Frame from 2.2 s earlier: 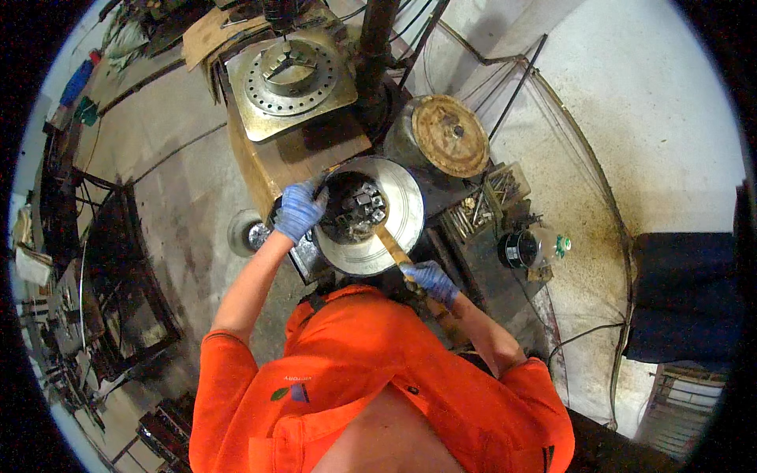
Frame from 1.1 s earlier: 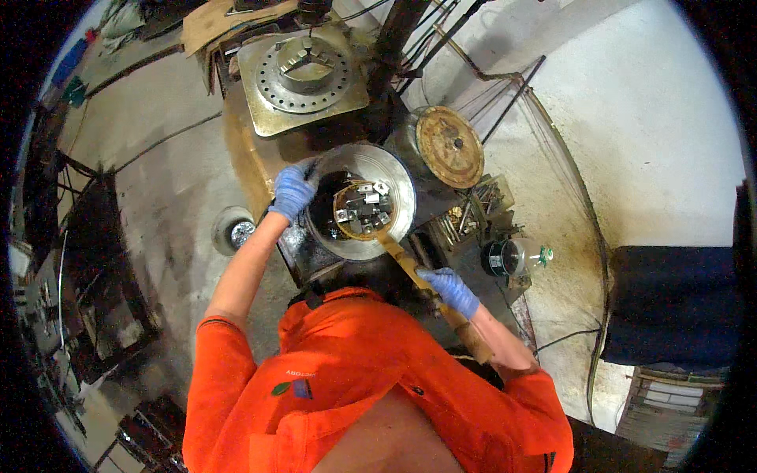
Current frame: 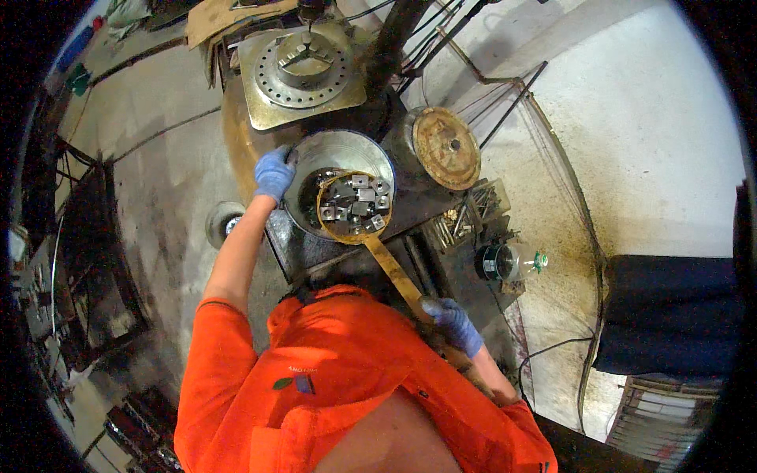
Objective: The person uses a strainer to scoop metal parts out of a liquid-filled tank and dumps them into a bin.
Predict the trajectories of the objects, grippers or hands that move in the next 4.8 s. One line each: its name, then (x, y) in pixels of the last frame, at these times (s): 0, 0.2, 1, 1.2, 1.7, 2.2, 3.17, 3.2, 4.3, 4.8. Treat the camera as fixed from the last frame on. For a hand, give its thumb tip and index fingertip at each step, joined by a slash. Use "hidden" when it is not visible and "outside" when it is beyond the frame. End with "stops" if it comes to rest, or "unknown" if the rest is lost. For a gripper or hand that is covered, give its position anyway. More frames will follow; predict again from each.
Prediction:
yellow woven strainer with long wooden handle: (370, 239) (373, 237) (372, 241) (374, 242) (372, 241) (374, 241) (373, 238) (373, 239) (376, 240) (387, 213)
batch of square metal parts: (355, 206) (362, 203) (359, 207) (360, 208) (357, 209) (362, 208) (356, 207) (357, 207) (357, 205) (364, 176)
left hand: (296, 152)/(291, 147) (297, 152)/(293, 148) (269, 130)/(273, 124) (220, 128)/(264, 110) (275, 180)/(269, 121) (312, 273)/(330, 182) (391, 244)/(411, 250) (394, 239)/(415, 248) (413, 256)/(429, 247) (436, 232)/(451, 222)
right hand: (425, 301)/(415, 308) (422, 303)/(415, 306) (429, 303)/(422, 306) (434, 300)/(426, 305) (431, 298)/(420, 303) (435, 294)/(425, 304) (431, 291)/(424, 300) (430, 291)/(423, 301) (434, 297)/(422, 308) (467, 285)/(460, 301)

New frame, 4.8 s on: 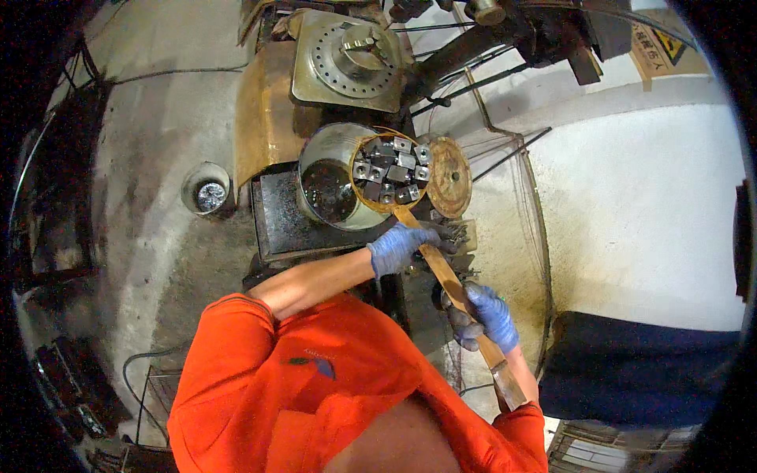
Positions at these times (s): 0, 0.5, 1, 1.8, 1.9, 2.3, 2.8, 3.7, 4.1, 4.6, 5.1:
left hand: (437, 241)/(449, 236) (442, 237)/(450, 237) (446, 235)/(456, 237) (452, 235)/(458, 235) (452, 236)/(459, 237) (450, 241)/(457, 241) (453, 239)/(458, 241) (452, 244)/(456, 247) (449, 250)/(453, 255) (451, 244)/(455, 246) (441, 258)/(458, 239)
right hand: (467, 289)/(454, 303) (481, 290)/(465, 309) (486, 295)/(469, 315) (490, 298)/(469, 320) (489, 300)/(470, 320) (490, 297)/(472, 318) (496, 295)/(472, 318) (492, 309)/(461, 331) (490, 308)/(459, 332) (489, 307)/(465, 326) (491, 292)/(469, 311)

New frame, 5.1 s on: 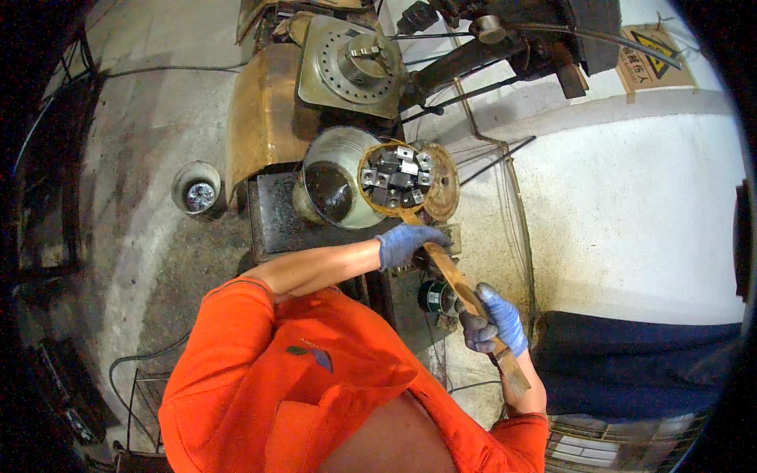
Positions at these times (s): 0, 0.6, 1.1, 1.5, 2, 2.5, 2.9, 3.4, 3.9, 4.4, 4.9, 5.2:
yellow woven strainer with long wooden handle: (408, 215) (402, 213) (430, 193) (344, 194) (81, 277) hidden hidden hidden hidden hidden hidden hidden
batch of square metal parts: (396, 177) (392, 179) (414, 155) (293, 163) (41, 307) hidden hidden hidden hidden hidden hidden hidden
left hand: (435, 259)/(450, 241) (435, 233)/(437, 234) (453, 236)/(462, 217) (394, 231)/(403, 210) (118, 237)/(123, 217) (70, 367)/(71, 357) (116, 425)/(112, 421) unknown
right hand: (482, 288)/(463, 306) (478, 264)/(460, 282) (503, 271)/(481, 292) (471, 284)/(443, 310) (90, 282)/(114, 318) unknown

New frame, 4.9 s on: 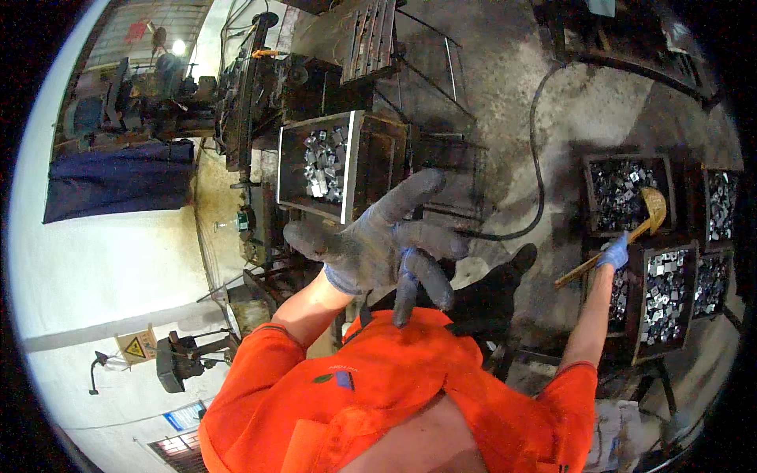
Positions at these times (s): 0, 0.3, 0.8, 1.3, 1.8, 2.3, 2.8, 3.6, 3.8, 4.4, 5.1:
yellow woven strainer with long wooden handle: (645, 227) (645, 226) (660, 231) (638, 191) (624, 240) (662, 376) (554, 409) (579, 403) (564, 413) (573, 395) (627, 310)
left hand: (283, 223)/(429, 164) (302, 201)/(436, 164) (398, 194)/(449, 186) (456, 211)/(483, 209) (486, 237)/(495, 230) (563, 245)/(572, 227) (620, 238)/(641, 229) (618, 203)/(627, 190) (632, 224)/(646, 225) (618, 194)/(622, 184) (542, 249)/(545, 240)
right hand: (627, 229)/(612, 241) (619, 237)/(611, 251) (639, 232)/(630, 242) (613, 214)/(613, 229) (585, 262)/(572, 275) (621, 404)/(608, 400) (526, 422)/(512, 428) (553, 421)/(543, 426) (530, 425)/(524, 429) (548, 416)/(538, 422) (602, 364)/(579, 362)

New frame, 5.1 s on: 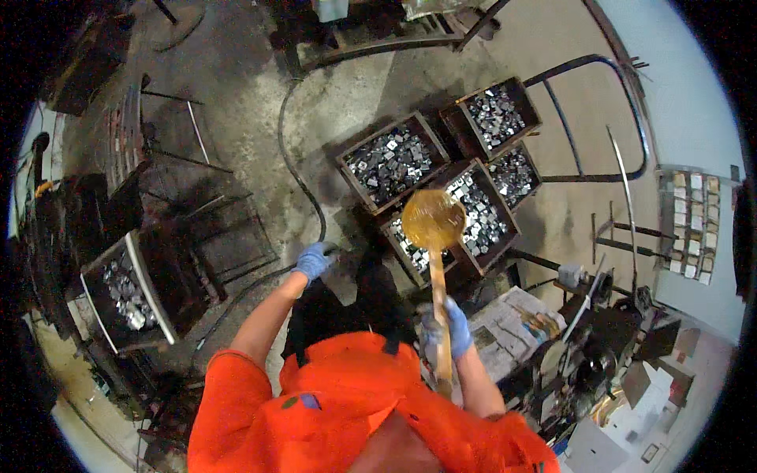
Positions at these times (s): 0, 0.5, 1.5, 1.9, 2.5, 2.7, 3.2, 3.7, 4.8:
yellow woven strainer with long wooden handle: (435, 251) (312, 140) (205, 164) (51, 206) (52, 310) (50, 302) (40, 305) (55, 339) (62, 348)
left hand: (336, 255)/(334, 246) (231, 369)/(228, 366) (231, 422)/(230, 419) (212, 411)/(211, 407) (155, 406)/(157, 403) (116, 392)/(115, 388) (45, 347)/(43, 340) (32, 269)/(30, 256) (48, 232)/(50, 226)
right hand: (447, 298)/(429, 311) (329, 185)/(342, 195) (212, 181)/(222, 194) (82, 237)/(96, 237) (70, 323)/(78, 334) (70, 316)/(80, 329) (55, 332)/(62, 326) (74, 377)/(71, 375) (68, 385)/(70, 382)

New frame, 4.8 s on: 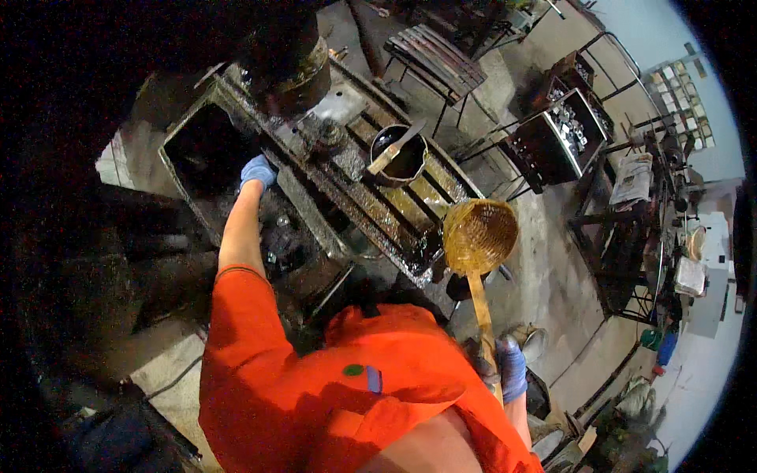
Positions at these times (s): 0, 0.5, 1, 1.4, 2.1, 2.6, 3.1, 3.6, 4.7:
yellow woven strainer with long wooden handle: (474, 272) (465, 264) (463, 267) (453, 269) (448, 274) (446, 265) stops
handful of square metal parts: hidden hidden hidden (258, 183) (431, 219) (430, 229) (430, 222) stops
handful of square metal parts: hidden hidden hidden hidden hidden hidden (231, 202) (234, 194) (284, 185)
left hand: (275, 164)/(270, 161) (277, 187)/(274, 175) (277, 183)/(273, 181) (272, 189)/(268, 181) (439, 246)/(442, 218) (245, 170)/(238, 158) (249, 202)/(234, 191) (244, 207)/(249, 196) (298, 210)/(282, 168)
right hand: (508, 338)/(482, 349) (487, 319)/(476, 338) (490, 326)/(471, 340) (497, 325)/(468, 341) (504, 296)/(475, 323) (506, 294)/(480, 321) (507, 306)/(475, 332) (506, 305)/(474, 331) (502, 297)/(477, 321)

